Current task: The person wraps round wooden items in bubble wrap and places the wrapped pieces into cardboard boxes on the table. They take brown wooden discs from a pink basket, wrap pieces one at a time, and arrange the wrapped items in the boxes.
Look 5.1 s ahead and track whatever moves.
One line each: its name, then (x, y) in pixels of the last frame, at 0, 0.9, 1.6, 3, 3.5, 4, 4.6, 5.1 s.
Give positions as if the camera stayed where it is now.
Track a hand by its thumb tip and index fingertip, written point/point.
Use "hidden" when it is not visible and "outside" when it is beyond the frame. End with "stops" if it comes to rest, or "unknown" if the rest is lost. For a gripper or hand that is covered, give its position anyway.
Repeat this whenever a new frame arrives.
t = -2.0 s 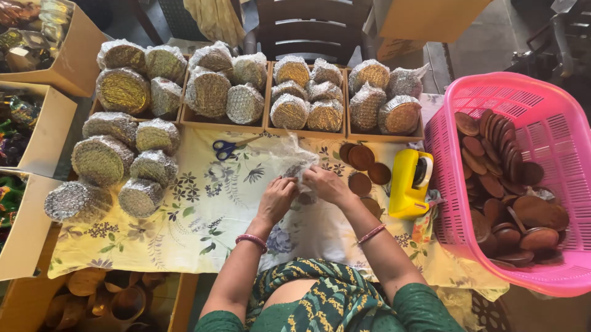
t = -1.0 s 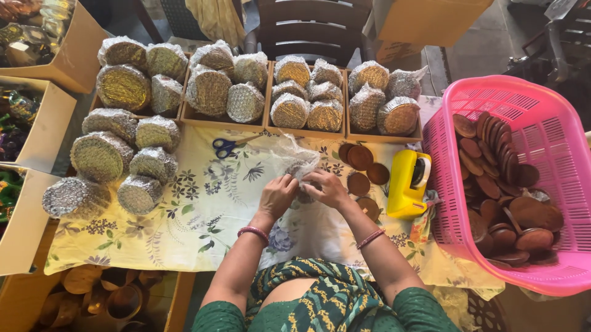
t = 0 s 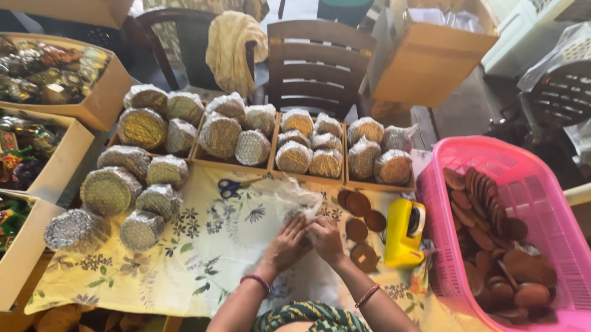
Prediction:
right hand: (309, 230)/(308, 228) (301, 221)/(301, 216) (301, 210)/(302, 207) (278, 192)/(280, 170) (295, 173)/(295, 173) (304, 160)/(308, 152) (313, 139)/(312, 141) (325, 191)/(326, 195)

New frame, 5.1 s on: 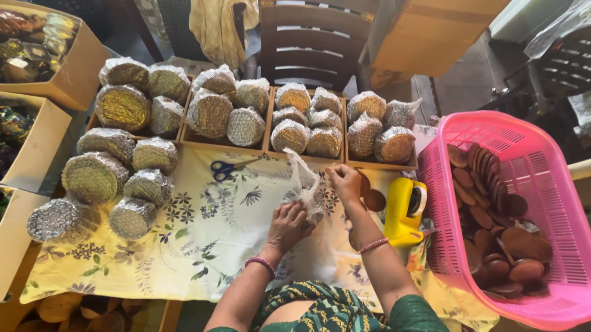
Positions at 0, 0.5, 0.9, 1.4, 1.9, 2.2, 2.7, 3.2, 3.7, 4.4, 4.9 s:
right hand: (327, 170)/(328, 174) (305, 192)/(320, 172) (306, 194)/(319, 178) (295, 196)/(300, 173) (301, 188)/(310, 172) (298, 180)/(301, 169) (301, 190)/(300, 177) (310, 204)/(310, 195) (310, 212)/(306, 194) (318, 217)/(307, 209) (316, 230)/(310, 220)

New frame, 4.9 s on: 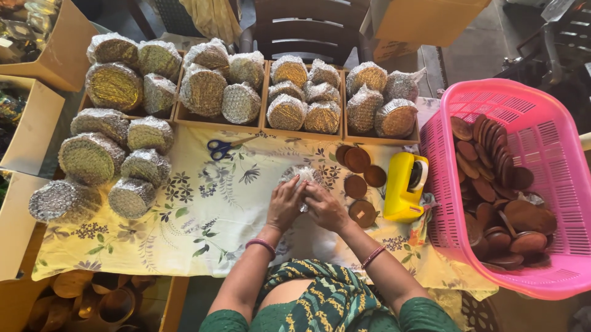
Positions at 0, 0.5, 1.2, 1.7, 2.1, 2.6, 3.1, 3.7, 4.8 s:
bubble-wrapped round wooden item: (302, 182) (303, 176) (309, 177) (307, 176) (310, 178) (309, 179) (307, 176) stops
left hand: (300, 199)/(304, 180) (304, 203)/(306, 179) (295, 202)/(300, 196) (308, 198)/(306, 189) (307, 200)/(309, 181) (307, 201)/(306, 173) (298, 197)/(311, 180) (299, 198)/(312, 192) (302, 193)/(320, 178)
right hand: (311, 206)/(304, 196) (319, 198)/(307, 189) (319, 196)/(314, 191) (317, 199)/(313, 192) (316, 205)/(312, 197) (325, 181)/(316, 170) (317, 183)/(317, 178) (313, 179)/(315, 173) (403, 214)/(406, 214)

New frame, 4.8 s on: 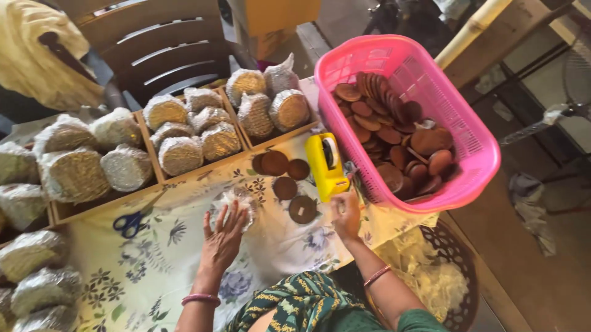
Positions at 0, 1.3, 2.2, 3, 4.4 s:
bubble-wrapped round wooden item: (233, 208) (235, 207) (229, 208) (235, 208) (226, 186)
left hand: (235, 232)/(243, 209) (238, 228)/(245, 211) (241, 229)/(243, 212) (245, 232)/(245, 213) (228, 200)/(221, 175)
right hand: (333, 200)/(336, 199) (335, 204)/(337, 202) (245, 220)/(247, 206) (253, 226)/(263, 198) (228, 182)/(236, 154)

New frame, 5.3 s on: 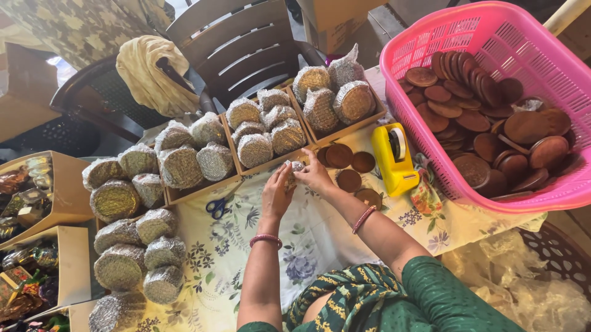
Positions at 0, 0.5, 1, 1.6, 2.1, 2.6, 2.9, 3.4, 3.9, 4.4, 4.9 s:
bubble-wrapped round wooden item: (293, 172) (292, 172) (292, 175) (295, 187) (299, 192) stops
left hand: (294, 188)/(290, 163) (294, 186)/(293, 163) (293, 186)/(290, 163) (304, 207)/(294, 179) (305, 220)/(304, 198) (306, 216)/(302, 199) (310, 221)/(301, 203) (305, 212)/(302, 211) stops
right hand: (295, 174)/(304, 148) (299, 175)/(304, 155) (312, 185)/(318, 173) (322, 205)/(320, 194) (315, 218)/(314, 211) (314, 213)/(314, 209) (312, 218)/(310, 214) (347, 191)/(349, 181) (414, 168)/(414, 168) (420, 183)/(419, 187) (345, 217)/(346, 215)

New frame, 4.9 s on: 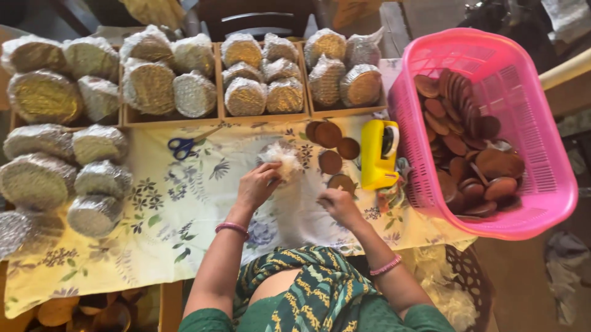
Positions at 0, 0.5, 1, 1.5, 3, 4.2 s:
bubble-wrapped round wooden item: (279, 160) (281, 161) (280, 160) (277, 158) (265, 159) (181, 152)
blue-handled scissors: (188, 145) (188, 145) (188, 145) (188, 145) (188, 145) (229, 216)
left hand: (280, 180)/(277, 179) (280, 180)/(280, 179) (279, 179)/(278, 180) (283, 183)/(276, 168) (235, 158)/(220, 141) (238, 221)/(226, 209)
right hand: (320, 198)/(321, 196) (286, 187)/(288, 176) (282, 182)/(282, 168) (285, 177)/(295, 159) (281, 182)/(287, 155) (194, 179)/(160, 134)

